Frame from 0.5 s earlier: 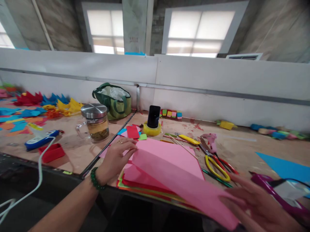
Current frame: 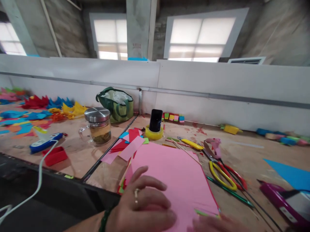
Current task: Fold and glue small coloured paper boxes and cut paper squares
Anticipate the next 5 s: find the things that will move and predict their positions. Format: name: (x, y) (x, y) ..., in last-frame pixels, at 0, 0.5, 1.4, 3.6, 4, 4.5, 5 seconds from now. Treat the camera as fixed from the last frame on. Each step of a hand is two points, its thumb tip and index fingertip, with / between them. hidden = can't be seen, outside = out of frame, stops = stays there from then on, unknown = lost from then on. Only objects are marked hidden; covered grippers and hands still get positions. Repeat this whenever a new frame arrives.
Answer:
pink paper sheet: (170, 193) (169, 197) (164, 185) (177, 178) (173, 181) (171, 184) (178, 182)
left hand: (166, 221)/(177, 221) (141, 198)/(137, 207) (144, 167)/(140, 169) (150, 150)/(147, 159) (148, 153)/(145, 155) (148, 155)/(143, 156) (150, 152)/(146, 157)

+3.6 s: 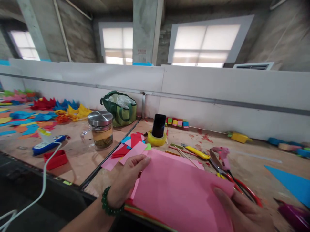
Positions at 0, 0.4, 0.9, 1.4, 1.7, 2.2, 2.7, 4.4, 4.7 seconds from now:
pink paper sheet: (182, 192) (178, 195) (177, 199) (182, 196) (183, 198) (172, 195) (170, 177) (175, 185) (175, 188)
left hand: (152, 159)/(149, 168) (150, 162)/(147, 163) (151, 165)/(145, 164) (153, 161)/(148, 166) (152, 163)/(148, 167) (150, 163)/(143, 166) (150, 156)/(153, 149) (164, 209)/(171, 173) (164, 209)/(171, 173)
right hand: (213, 189)/(211, 188) (219, 186)/(215, 194) (221, 186)/(218, 199) (215, 183)/(215, 186) (214, 183)/(214, 185) (210, 179)/(208, 188) (187, 169)/(192, 176) unknown

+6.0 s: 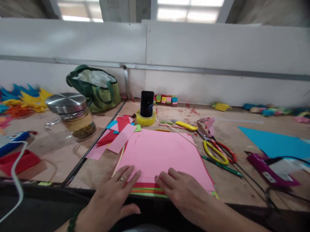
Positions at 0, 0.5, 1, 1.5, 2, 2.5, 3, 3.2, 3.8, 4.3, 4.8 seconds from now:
pink paper sheet: (162, 157) (164, 159) (163, 158) (164, 162) (162, 167) (169, 166) (168, 171) (171, 171) (172, 168) hidden hidden
green craft knife: (223, 168) (223, 168) (223, 168) (222, 168) (229, 175) (225, 175) (242, 179) (231, 192) (224, 213) (218, 213) (209, 211)
left hand: (141, 211)/(142, 174) (142, 206)/(141, 172) (133, 192)/(132, 174) (169, 167)/(164, 144) (171, 157)/(165, 149) (171, 166)/(165, 146) (175, 155)/(166, 149) (179, 156)/(170, 149) (181, 184)/(190, 164) unknown
right hand: (168, 191)/(158, 182) (200, 191)/(185, 188) (218, 181)/(211, 184) (236, 176)/(234, 178) (247, 191)/(237, 184) (237, 187)/(228, 178) (252, 191)/(241, 184) (245, 198)/(231, 191) (234, 216)/(228, 220) (230, 216)/(226, 223) (220, 214)/(216, 222)

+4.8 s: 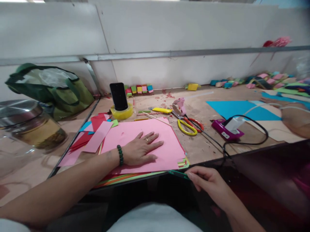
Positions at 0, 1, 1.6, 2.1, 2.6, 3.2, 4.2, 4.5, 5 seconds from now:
green craft knife: (179, 174) (167, 177) (168, 174) (164, 175) (158, 178) (168, 173) (147, 179) (141, 189) (191, 132)
right hand: (188, 173)/(187, 180) (175, 175)/(175, 183) (175, 171)/(177, 180) (171, 172)/(176, 184) (165, 173)/(170, 185) (174, 171)/(178, 176) (155, 176)/(161, 183) (155, 181)/(162, 189) (198, 140)/(196, 136)

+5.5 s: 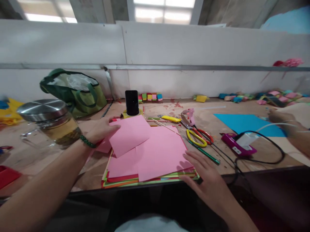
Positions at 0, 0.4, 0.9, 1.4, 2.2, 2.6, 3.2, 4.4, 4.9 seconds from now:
pink paper sheet: (164, 157) (162, 156) (162, 153) (161, 158) (159, 158) (154, 157) (151, 171) (145, 168) (148, 161)
pink paper half sheet: (130, 135) (121, 136) stops
left hand: (123, 125)/(122, 118) (128, 141)/(127, 127) (153, 173)/(156, 176) (140, 184)/(148, 170) (145, 165)/(138, 171) (144, 163)/(137, 171) (153, 156)/(153, 152) (147, 147)/(146, 152) (137, 149)/(133, 158)
right hand: (184, 172)/(183, 156) (172, 177)/(169, 166) (169, 176)/(166, 170) (181, 176)/(176, 179) (158, 157)/(160, 147) (156, 153)/(168, 152) (162, 161)/(176, 167) (170, 153)/(176, 158) (173, 136)/(178, 136)

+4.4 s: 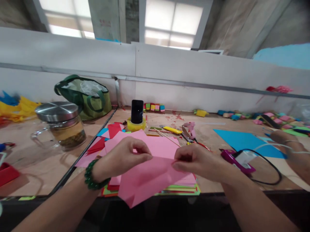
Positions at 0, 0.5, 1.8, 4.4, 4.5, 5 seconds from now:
pink paper sheet: (150, 177) (154, 170) (155, 178) (164, 171) stops
left hand: (153, 157)/(151, 161) (143, 157)/(138, 166) (146, 157)/(139, 165) (160, 173)/(166, 169) (159, 174)/(167, 169) (158, 178)/(167, 173)
right hand: (174, 165)/(179, 170) (179, 147)/(183, 148) (188, 139)/(189, 149) (170, 153)/(171, 138) (171, 151)/(171, 138) (172, 148)/(172, 139)

